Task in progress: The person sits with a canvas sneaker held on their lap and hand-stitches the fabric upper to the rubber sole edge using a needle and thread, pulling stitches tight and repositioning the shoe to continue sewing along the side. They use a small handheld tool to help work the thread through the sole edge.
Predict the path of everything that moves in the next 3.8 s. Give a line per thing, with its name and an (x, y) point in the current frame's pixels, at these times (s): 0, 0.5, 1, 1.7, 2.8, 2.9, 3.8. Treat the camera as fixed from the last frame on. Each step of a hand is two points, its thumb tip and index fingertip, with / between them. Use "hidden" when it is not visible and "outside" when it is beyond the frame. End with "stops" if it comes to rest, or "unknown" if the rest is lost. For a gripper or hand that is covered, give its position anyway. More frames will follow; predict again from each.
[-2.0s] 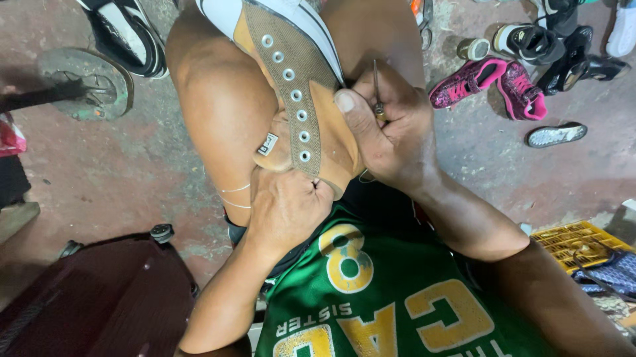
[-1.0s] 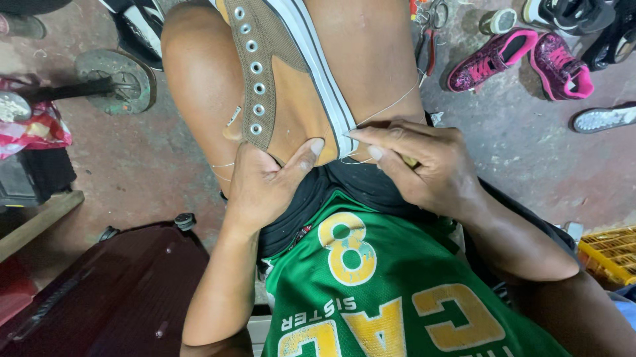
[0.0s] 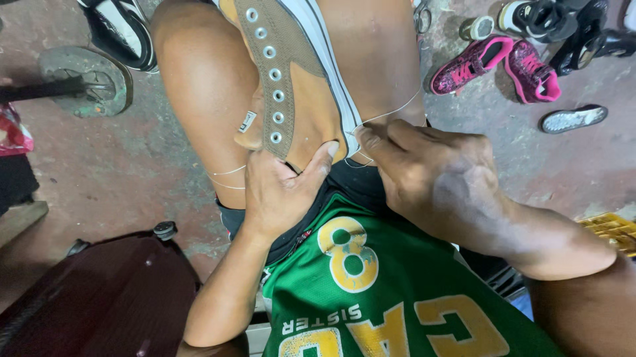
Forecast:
tan canvas sneaker: (296, 81) (291, 80) (312, 91) (300, 92) (298, 89) (298, 89) (298, 80)
small stitching awl: (406, 148) (406, 137) (407, 126) (407, 125) hidden hidden hidden
white sewing thread: (390, 112) (390, 112) (390, 112) (303, 160) (367, 162) (370, 162) (378, 125)
left hand: (329, 149)/(322, 134) (317, 141)/(309, 149) (187, 211)/(155, 205) (275, 168)/(286, 165) (306, 150)/(303, 110) (299, 154)/(301, 113) (376, 167)/(371, 151)
right hand: (389, 159)/(366, 135) (354, 152)/(347, 140) (395, 129)/(388, 120) (391, 131)/(384, 123) (381, 149)/(380, 137) (372, 144)/(389, 136) (408, 144)/(456, 130)

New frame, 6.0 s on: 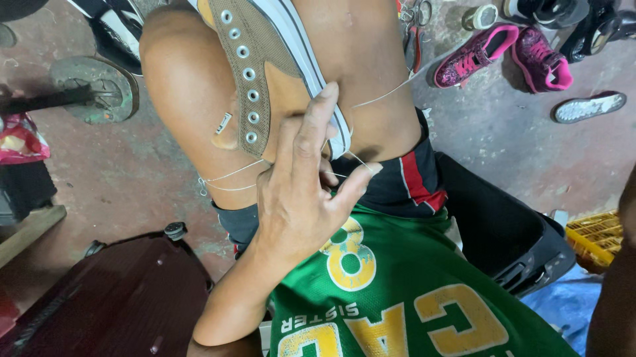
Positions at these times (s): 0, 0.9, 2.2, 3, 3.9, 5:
tan canvas sneaker: (272, 79) (279, 91) (284, 84) (284, 86) (281, 87) (276, 79)
small stitching awl: hidden hidden (378, 133) (361, 97) (397, 61) (389, 146)
white sewing thread: (360, 159) (360, 155) (373, 140) (387, 68) (353, 96) (379, 104)
left hand: (375, 170)/(323, 88) (269, 179)/(249, 198) (277, 166)/(263, 180) (296, 160)/(291, 171) (280, 169)/(275, 169) (303, 140)/(300, 127)
right hand: (571, 27)/(569, 17) (330, 186)/(350, 120) (354, 148)/(369, 126) (335, 103)/(350, 121) (415, 16)/(383, 36) (368, 138)/(350, 120)

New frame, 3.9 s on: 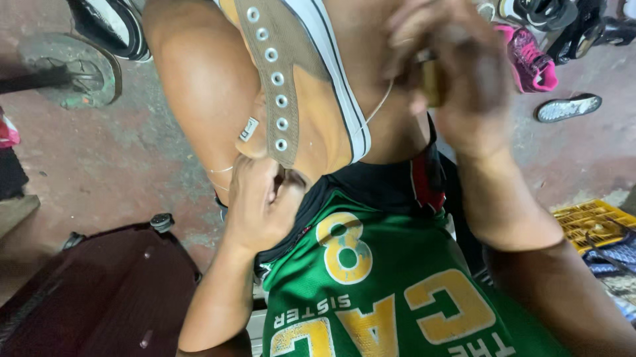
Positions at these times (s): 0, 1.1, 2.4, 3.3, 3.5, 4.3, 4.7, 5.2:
tan canvas sneaker: (300, 89) (298, 82) (307, 92) (305, 104) (303, 89) stops
small stitching awl: (429, 74) (409, 155) (402, 132) (401, 132) (384, 136) hidden hidden (425, 108)
white sewing thread: (380, 105) (402, 113) (254, 178) (297, 169) (219, 190) (230, 194) (226, 193) (386, 117)
left hand: (296, 173)/(291, 174) (323, 146)/(319, 132) (212, 197)/(216, 199) (280, 170)/(287, 168) (296, 157)/(302, 147) (303, 158)/(297, 114) (300, 164)/(305, 130) (283, 177)/(274, 177)
right hand: (454, 31)/(415, 47) (387, 145)/(371, 127) (385, 131)/(380, 123) (394, 138)/(378, 127) (379, 142)/(377, 131) (377, 150)/(379, 141) (363, 143)/(401, 130) (418, 119)/(446, 112)

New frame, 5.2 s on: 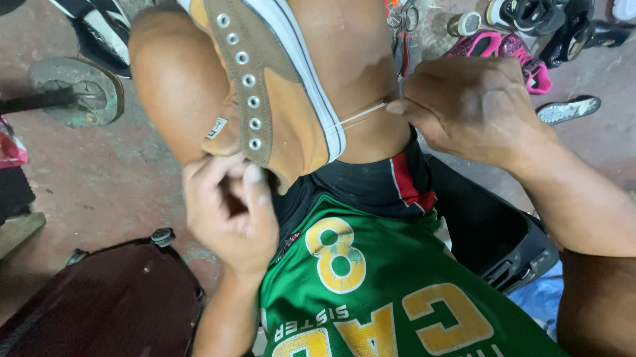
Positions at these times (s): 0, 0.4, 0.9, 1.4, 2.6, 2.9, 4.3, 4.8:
small stitching awl: (396, 101) (385, 119) (371, 142) (357, 165) hidden hidden hidden hidden
white sewing thread: (362, 114) (362, 127) (351, 131) (353, 129) (359, 126) (351, 128) (351, 156) (361, 135)
left hand: (258, 174)/(249, 174) (359, 155)/(353, 138) (334, 154)/(328, 133) (336, 145)/(334, 140) (338, 139)/(339, 124) (307, 152)/(306, 118) (364, 163)/(313, 81) (264, 196)/(249, 183)
right hand: (390, 113)/(416, 104) (390, 133)/(424, 126) (368, 143)/(393, 131) (362, 178)/(363, 150) (378, 148)/(387, 142) (375, 132)/(378, 118) (523, 54)/(528, 12) (390, 125)/(373, 95)

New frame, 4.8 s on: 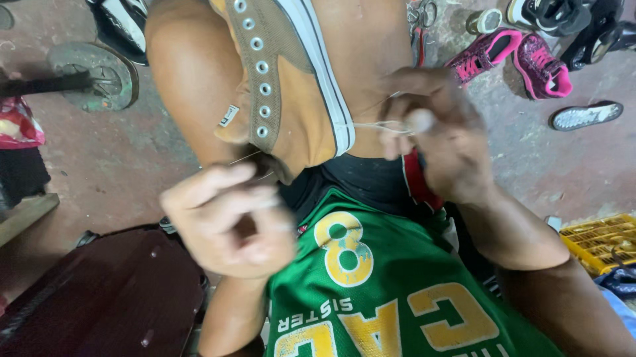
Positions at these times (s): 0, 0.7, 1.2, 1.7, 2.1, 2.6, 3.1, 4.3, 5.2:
tan canvas sneaker: (288, 84) (269, 84) (269, 101) (278, 88) (291, 75) (296, 71) (297, 66) (283, 62) (292, 58)
small stitching awl: hidden (352, 129) (365, 127) (368, 126) (417, 128) (411, 120) (375, 70) (465, 70) (392, 137)
white sewing thread: (373, 125) (212, 164) (249, 160) (360, 115) (375, 102) (363, 120) (211, 155) (382, 89) (382, 89)
left hand: (272, 182)/(257, 167) (147, 178)/(146, 213) (204, 107)/(189, 80) (281, 149)/(277, 139) (276, 143)/(275, 145) (284, 148)/(282, 136) (308, 134)/(305, 126) (309, 132)/(301, 129) (306, 126)/(305, 108)
right hand: (403, 116)/(386, 86) (308, 149)/(330, 96) (320, 146)/(342, 92) (320, 143)/(340, 84) (371, 166)/(375, 72) (378, 125)/(392, 120) (353, 77)/(359, 99) (460, 50)/(444, 47) (371, 124)/(352, 107)

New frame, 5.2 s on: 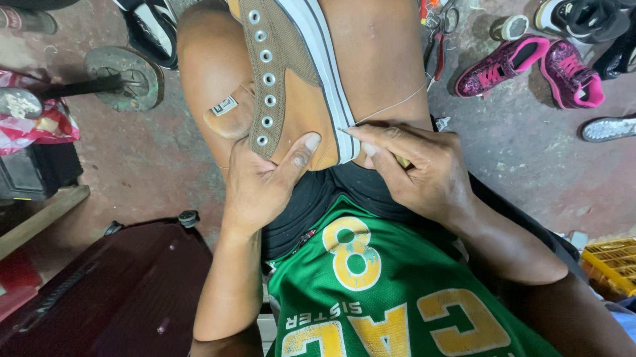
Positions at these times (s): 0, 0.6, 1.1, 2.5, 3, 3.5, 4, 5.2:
tan canvas sneaker: (294, 84) (292, 84) (280, 80) (310, 105) (308, 94) (305, 97) (307, 97) (302, 86)
small stitching awl: (394, 156) (346, 133) hidden (409, 125) (360, 130) hidden hidden hidden
white sewing thread: (393, 105) (393, 105) (393, 105) (237, 162) (228, 160) (227, 161) (227, 161) (380, 126)
left hand: (311, 142)/(311, 124) (312, 144)/(309, 131) (300, 128)/(296, 119) (282, 159)/(288, 147) (301, 155)/(309, 138) (303, 155)/(303, 127) (306, 150)/(309, 130) (360, 146)/(365, 129)
right hand: (374, 142)/(355, 125) (375, 151)/(351, 127) (341, 142)/(325, 125) (399, 131)/(383, 121) (372, 135)/(362, 127) (368, 147)/(362, 136) (356, 141)/(392, 134) (404, 135)/(432, 131)

